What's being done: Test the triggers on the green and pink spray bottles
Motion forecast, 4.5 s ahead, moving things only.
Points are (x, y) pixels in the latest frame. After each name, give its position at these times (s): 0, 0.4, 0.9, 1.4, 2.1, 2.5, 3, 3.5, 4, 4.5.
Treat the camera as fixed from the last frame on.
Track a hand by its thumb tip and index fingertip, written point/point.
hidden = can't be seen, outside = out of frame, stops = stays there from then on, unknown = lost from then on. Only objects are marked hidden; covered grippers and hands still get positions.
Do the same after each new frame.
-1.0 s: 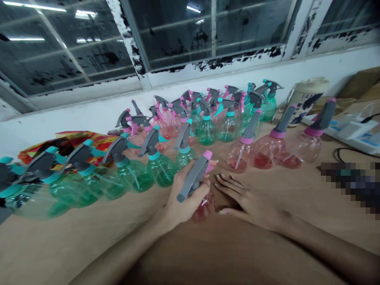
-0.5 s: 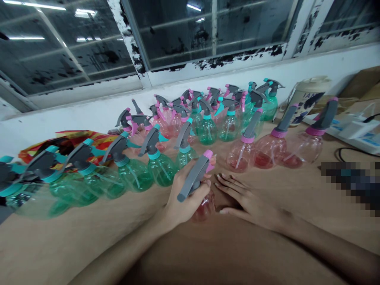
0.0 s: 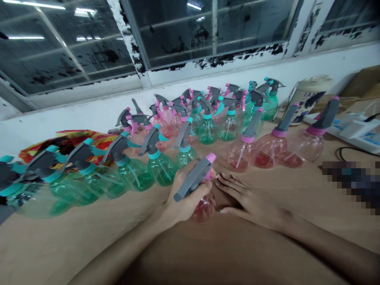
pink spray bottle with grey head: (201, 192) (201, 193) (201, 193) (203, 196) (217, 198) (221, 187) (217, 158) (216, 151) stops
right hand: (224, 212)/(215, 181) (224, 211)/(216, 181) (224, 212)/(216, 181) (225, 215)/(216, 183) (210, 228)/(219, 194) (213, 209)/(222, 181) (213, 170)/(225, 151) (211, 162)/(224, 146) stops

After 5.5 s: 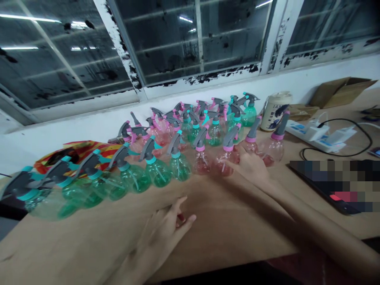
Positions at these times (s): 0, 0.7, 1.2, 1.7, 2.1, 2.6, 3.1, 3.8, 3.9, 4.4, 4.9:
pink spray bottle with grey head: (227, 154) (195, 203) (182, 205) (185, 196) (183, 195) stops
left hand: (191, 216)/(186, 200) (206, 202)/(198, 172) (186, 195)/(192, 181) (189, 187)/(195, 181) (190, 187)/(193, 187) (191, 184)/(194, 183) (191, 184)/(194, 182) (190, 181)/(192, 184) (190, 181)/(193, 182) (191, 182)/(195, 179) (192, 181)/(195, 178)
right hand: (224, 158)/(233, 149) (184, 231)/(193, 197) (206, 217)/(202, 192) (212, 198)/(204, 191) (209, 199)/(203, 192) (211, 198)/(204, 185) (211, 205)/(205, 187) stops

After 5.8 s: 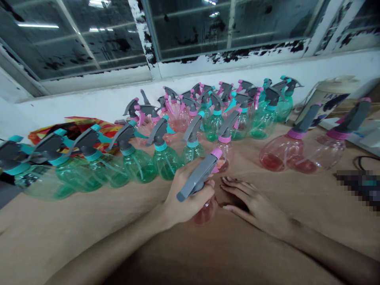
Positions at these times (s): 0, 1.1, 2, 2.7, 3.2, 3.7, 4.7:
pink spray bottle with grey head: (203, 194) hidden (203, 193) (200, 196) (207, 200) (259, 177) (254, 142)
right hand: (228, 208)/(221, 187) (228, 208)/(222, 189) (228, 204)/(222, 184) (204, 234)/(209, 189) (190, 222)/(204, 191) (251, 199)/(264, 174) (249, 153)/(262, 136)

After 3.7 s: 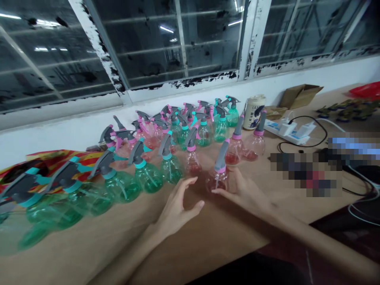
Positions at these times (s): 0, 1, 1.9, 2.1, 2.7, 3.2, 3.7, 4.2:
pink spray bottle with grey head: (220, 173) (214, 148) stops
pink spray bottle with grey head: (236, 143) (236, 143) (236, 146) (240, 156) (195, 193) (174, 206) (182, 194) (181, 194)
left hand: (199, 202)/(198, 181) (201, 213)/(206, 199) (211, 207)/(215, 193) (216, 202)/(218, 192) (205, 194)/(194, 170) (177, 193)/(180, 178) (186, 183)/(192, 171) (187, 179)/(190, 178)
right hand: (216, 190)/(222, 170) (212, 156)/(219, 142) (234, 149)/(243, 140) (236, 157)/(244, 146) (185, 214)/(195, 192) (193, 219)/(188, 192) (203, 204)/(197, 188) (203, 204)/(197, 189)

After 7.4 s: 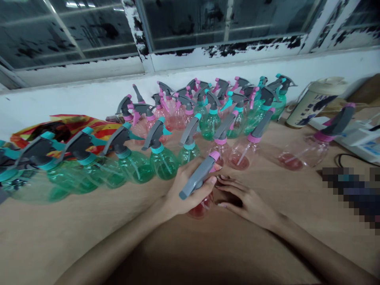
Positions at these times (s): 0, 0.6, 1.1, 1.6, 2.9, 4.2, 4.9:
pink spray bottle with grey head: (200, 192) (200, 191) (199, 192) (200, 192) (219, 200) (280, 142) (280, 145)
left hand: (214, 179)/(218, 173) (207, 182)/(221, 172) (211, 180)/(213, 182) (212, 181)/(219, 174) (243, 192)/(235, 171) (234, 212)/(240, 193) (241, 215)/(245, 197)
right hand: (222, 205)/(216, 187) (222, 206)/(216, 187) (222, 206)/(215, 187) (223, 206)/(215, 186) (219, 231)/(220, 188) (276, 152)/(285, 136) (308, 146)/(312, 137)

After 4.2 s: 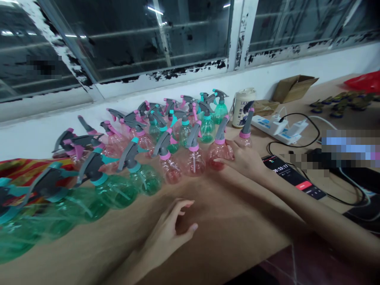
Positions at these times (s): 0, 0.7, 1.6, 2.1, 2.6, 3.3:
pink spray bottle with grey head: (244, 141) (245, 145) (166, 245) (144, 244) (119, 244) (130, 233)
left hand: (190, 226)/(192, 205) (194, 228)/(196, 208) (179, 243)/(173, 206) unknown
right hand: (217, 159)/(224, 142) (240, 148)/(244, 138) (149, 281)/(165, 230) (153, 266)/(151, 212) (182, 219)/(177, 201) (182, 219)/(177, 200)

